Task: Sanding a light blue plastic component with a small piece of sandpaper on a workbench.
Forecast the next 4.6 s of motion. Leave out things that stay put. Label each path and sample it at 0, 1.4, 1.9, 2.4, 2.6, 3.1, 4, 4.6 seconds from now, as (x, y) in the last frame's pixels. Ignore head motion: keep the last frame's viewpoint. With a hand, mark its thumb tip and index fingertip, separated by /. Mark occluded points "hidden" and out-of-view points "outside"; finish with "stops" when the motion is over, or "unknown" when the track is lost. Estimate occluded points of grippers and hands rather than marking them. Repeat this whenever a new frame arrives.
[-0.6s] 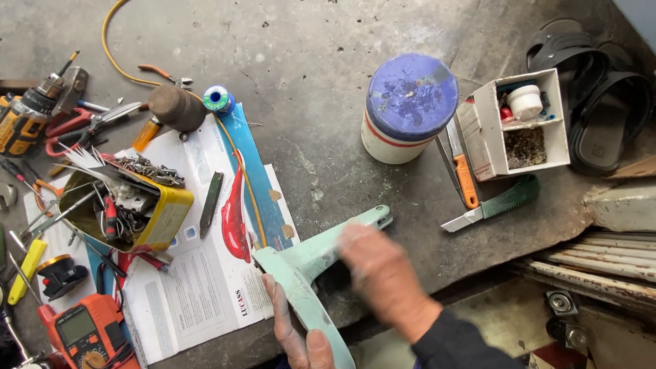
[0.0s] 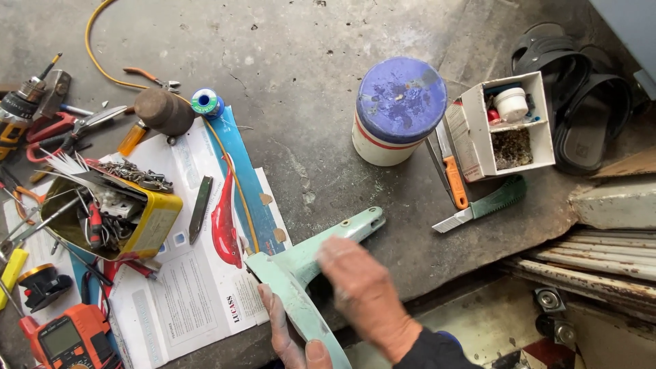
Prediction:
light blue T-shaped plastic component: (289, 272) (288, 269) (291, 266) (290, 265) (289, 263) (300, 259) (301, 263) (291, 263)
small piece of sandpaper: hidden (341, 238) (369, 213) (370, 210) (378, 203) (376, 202) (371, 201) hidden
left hand: (314, 344)/(274, 303) (310, 332)/(273, 297) (300, 321)/(258, 283) (283, 306)/(240, 266) (271, 288)/(233, 252) (266, 263)/(232, 225) (257, 251)/(228, 214) (249, 225)/(228, 193)
right hand: (352, 271)/(316, 251) (361, 263)/(337, 240) (380, 241)/(369, 209) (380, 236)/(366, 205) (385, 228)/(374, 199) (372, 239)/(360, 210) (378, 227)/(371, 195) (345, 261)/(329, 229)

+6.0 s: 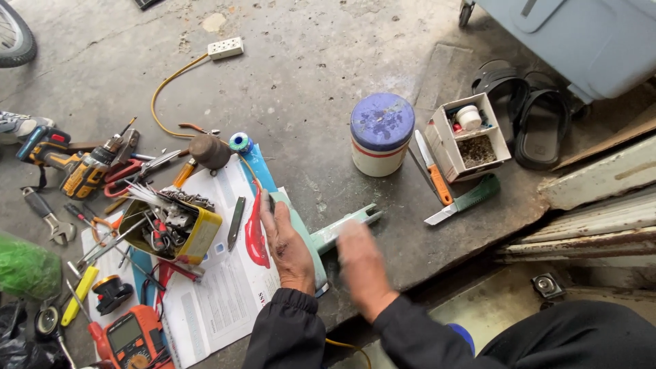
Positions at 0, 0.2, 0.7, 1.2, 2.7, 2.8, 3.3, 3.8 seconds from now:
small piece of sandpaper: hidden (354, 219) (335, 235) (343, 230) (358, 219) (347, 224) (330, 237) (350, 222)
right hand: (357, 256)/(339, 227) (370, 243)/(353, 217) (355, 251)/(335, 227) (354, 256)/(342, 227) (367, 238)/(361, 225) (360, 253)/(347, 225) (348, 272)/(329, 239) (366, 247)/(352, 220)

